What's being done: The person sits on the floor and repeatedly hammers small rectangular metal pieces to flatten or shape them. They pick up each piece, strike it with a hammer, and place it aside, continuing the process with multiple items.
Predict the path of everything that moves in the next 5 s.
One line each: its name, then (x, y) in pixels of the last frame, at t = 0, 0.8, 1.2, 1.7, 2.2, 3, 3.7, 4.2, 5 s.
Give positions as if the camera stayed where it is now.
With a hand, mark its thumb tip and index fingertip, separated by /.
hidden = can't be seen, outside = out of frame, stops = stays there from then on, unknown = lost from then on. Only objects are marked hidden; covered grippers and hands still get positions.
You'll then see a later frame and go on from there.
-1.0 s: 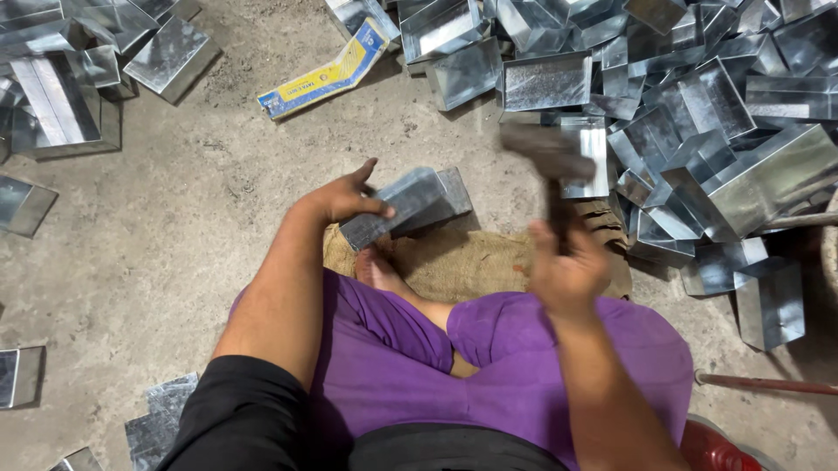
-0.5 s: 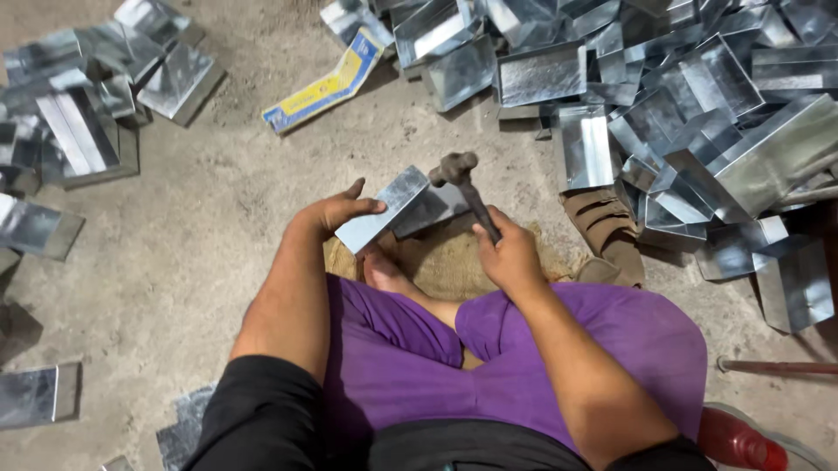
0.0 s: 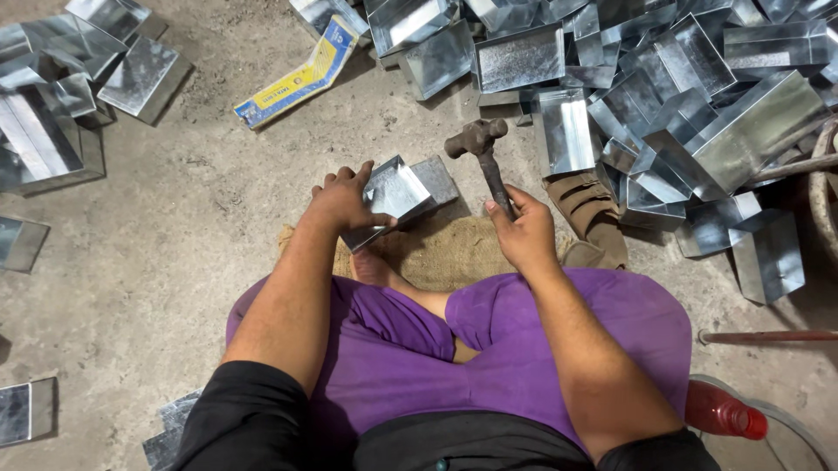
ball-peen hammer: (492, 177) (541, 144) (644, 117) (615, 93) (500, 166) (506, 196) (501, 203) (500, 204) (512, 188)
small rectangular sheet-metal box: (386, 203) (422, 181) (431, 174) (436, 176) (425, 174) (373, 199) (388, 190) (377, 193) (371, 183)
left hand: (391, 224)/(368, 157) (392, 184)/(395, 149) (402, 183)/(401, 154) (406, 180)/(401, 153) (397, 179)/(387, 148) (401, 191)/(410, 181) (365, 183)/(353, 194) (330, 222)/(366, 179) (380, 171)/(385, 166)
right hand: (487, 202)/(492, 186) (532, 193)/(544, 163) (488, 166)/(497, 125) (547, 137)/(565, 96) (486, 187)/(491, 163) (494, 212)/(496, 205) (491, 220)/(493, 202) (491, 223)/(494, 204) (503, 208)/(501, 199)

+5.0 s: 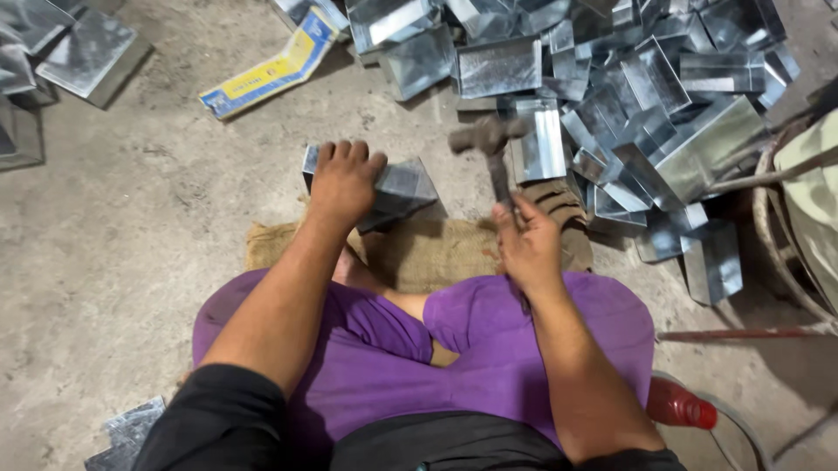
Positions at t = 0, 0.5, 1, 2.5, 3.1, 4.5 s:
ball-peen hammer: (503, 190) (462, 188) (686, 190) (463, 210) (510, 195) (448, 221)
small rectangular sheet-metal box: (360, 181) (361, 185) (365, 185) (375, 186) (355, 208) (357, 184)
left hand: (370, 169)/(375, 164) (371, 175)/(376, 170) (376, 176)/(378, 169) (370, 225)/(371, 152) (356, 200)/(324, 171) (347, 220)/(341, 151)
right hand: (495, 209)/(491, 200) (460, 211)/(458, 211) (586, 202)/(584, 181) (465, 229)/(468, 215) (472, 217)/(469, 202) (446, 230)/(444, 230)

